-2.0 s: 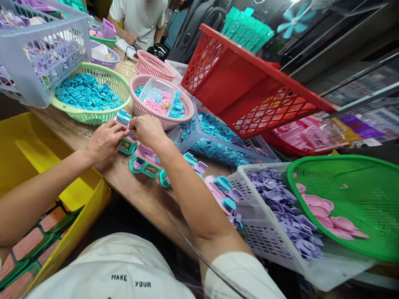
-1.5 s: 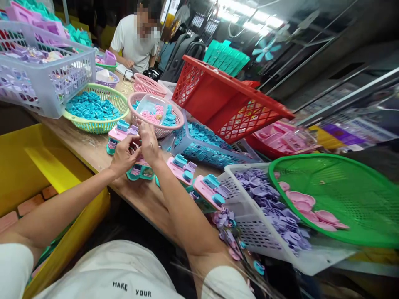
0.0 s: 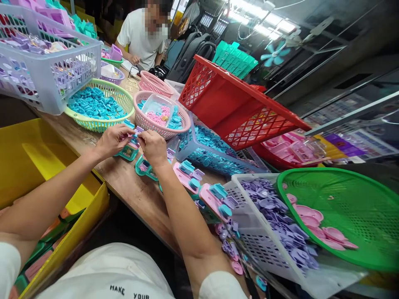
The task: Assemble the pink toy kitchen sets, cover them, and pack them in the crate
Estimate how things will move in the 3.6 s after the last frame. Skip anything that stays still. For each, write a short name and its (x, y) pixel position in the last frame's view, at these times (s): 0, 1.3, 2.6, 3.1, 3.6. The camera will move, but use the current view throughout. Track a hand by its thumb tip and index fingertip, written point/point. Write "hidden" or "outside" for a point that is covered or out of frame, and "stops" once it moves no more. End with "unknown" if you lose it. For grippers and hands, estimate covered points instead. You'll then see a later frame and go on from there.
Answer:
clear tub of small pink parts: (158, 110) (160, 107) (161, 80) (159, 94) (157, 108)
left hand: (130, 139)/(136, 136) (152, 107)/(148, 102) (144, 77)/(140, 80) unknown

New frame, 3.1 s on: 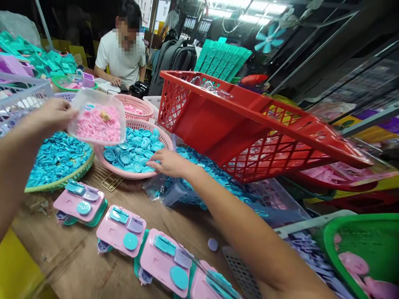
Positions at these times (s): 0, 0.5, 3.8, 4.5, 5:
clear tub of small pink parts: (121, 134) (123, 150) stops
right hand: (147, 162)/(150, 165) (139, 167)/(146, 175) outside outside outside

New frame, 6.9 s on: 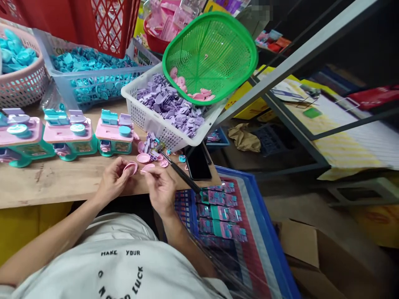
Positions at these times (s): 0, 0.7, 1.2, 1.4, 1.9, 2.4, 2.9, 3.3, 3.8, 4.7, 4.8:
pink toy plate: (130, 169) (129, 168) (129, 168) (130, 168) (129, 168) (129, 169) (129, 168) (129, 170) (124, 172) (103, 166) (101, 164)
left hand: (135, 166)/(130, 170) (130, 169)/(133, 172) (131, 171)/(131, 176) (130, 171)/(130, 175) (129, 172)/(129, 175) (128, 172)/(128, 176) (128, 171)/(127, 175) (127, 174)/(129, 176) (123, 171)/(123, 174) (103, 166)/(104, 172) (102, 162)/(103, 168)
right hand: (149, 175)/(146, 173) (136, 171)/(133, 170) (136, 173)/(133, 170) (135, 172)/(132, 170) (134, 170)/(133, 171) (131, 171)/(132, 174) (130, 169)/(128, 172) (130, 172)/(131, 180) (127, 171)/(127, 173) (101, 165)/(107, 173) (100, 167)/(104, 168)

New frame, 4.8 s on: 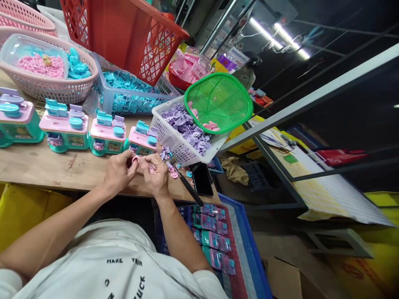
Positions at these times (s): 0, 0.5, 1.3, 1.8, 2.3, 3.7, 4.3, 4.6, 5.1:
pink toy plate: (136, 159) (138, 134) (145, 133) stops
pink toy plate: hidden hidden (154, 166) (153, 163) (164, 166) (160, 168) stops
left hand: (137, 157)/(134, 163) (135, 131)/(138, 129) (149, 163)/(155, 158) (155, 161)/(153, 159) (174, 168)/(161, 163) (168, 169)/(157, 167) (169, 171)/(164, 167) (167, 171)/(163, 169) (161, 168)/(162, 167)
right hand: (138, 160)/(136, 162) (139, 136)/(137, 138) (176, 164)/(171, 160) (199, 173)/(191, 169) (184, 166)/(181, 164) (186, 170)/(185, 170) (165, 162)/(162, 164) (165, 166)/(163, 167) (163, 167)/(159, 170)

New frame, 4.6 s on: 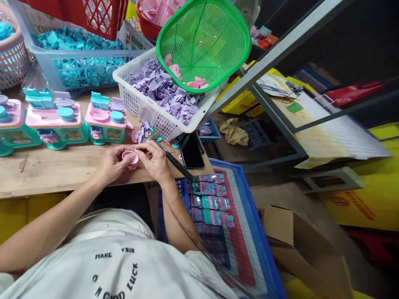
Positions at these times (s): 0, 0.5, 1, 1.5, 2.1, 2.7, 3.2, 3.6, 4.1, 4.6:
pink toy plate: (129, 157) (127, 155) (127, 158) (128, 153) (57, 139) (46, 122) (44, 117) stops
pink toy plate: (132, 166) (132, 166) (132, 166) (132, 166) (132, 166) (132, 166) (132, 166) (135, 163) (126, 158) (118, 157)
left hand: (137, 156)/(136, 153) (131, 154)/(135, 152) (124, 157)/(131, 153) (127, 156)/(131, 150) (45, 134)/(66, 151) (34, 128)/(42, 122) (108, 153)/(112, 149) (133, 158)/(129, 158) (132, 158)/(126, 155) (123, 159)/(121, 156)
right hand: (137, 151)/(135, 152) (130, 152)/(129, 157) (126, 157)/(125, 162) (128, 155)/(126, 160) (65, 145)/(63, 144) (41, 128)/(48, 134) (162, 147)/(157, 145) (179, 154)/(178, 154) (181, 156)/(181, 157) (177, 155)/(177, 155)

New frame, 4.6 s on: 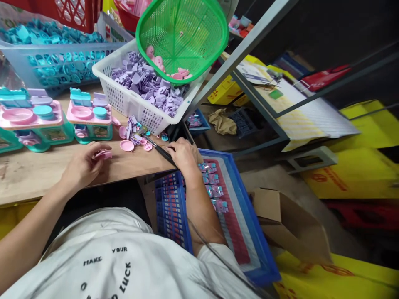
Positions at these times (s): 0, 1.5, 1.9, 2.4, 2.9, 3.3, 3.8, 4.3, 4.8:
pink toy plate: (104, 154) (93, 157) (95, 157) (93, 157) outside outside hidden hidden hidden
left hand: (111, 157)/(110, 154) (97, 156)/(95, 159) (97, 157)/(96, 161) (94, 157)/(94, 160) outside outside outside (86, 148)/(91, 143) (136, 145)/(141, 136)
right hand: (167, 148)/(167, 148) (99, 156)/(104, 156) (99, 156)/(104, 158) (97, 157)/(101, 162) (7, 167)/(8, 164) outside unknown

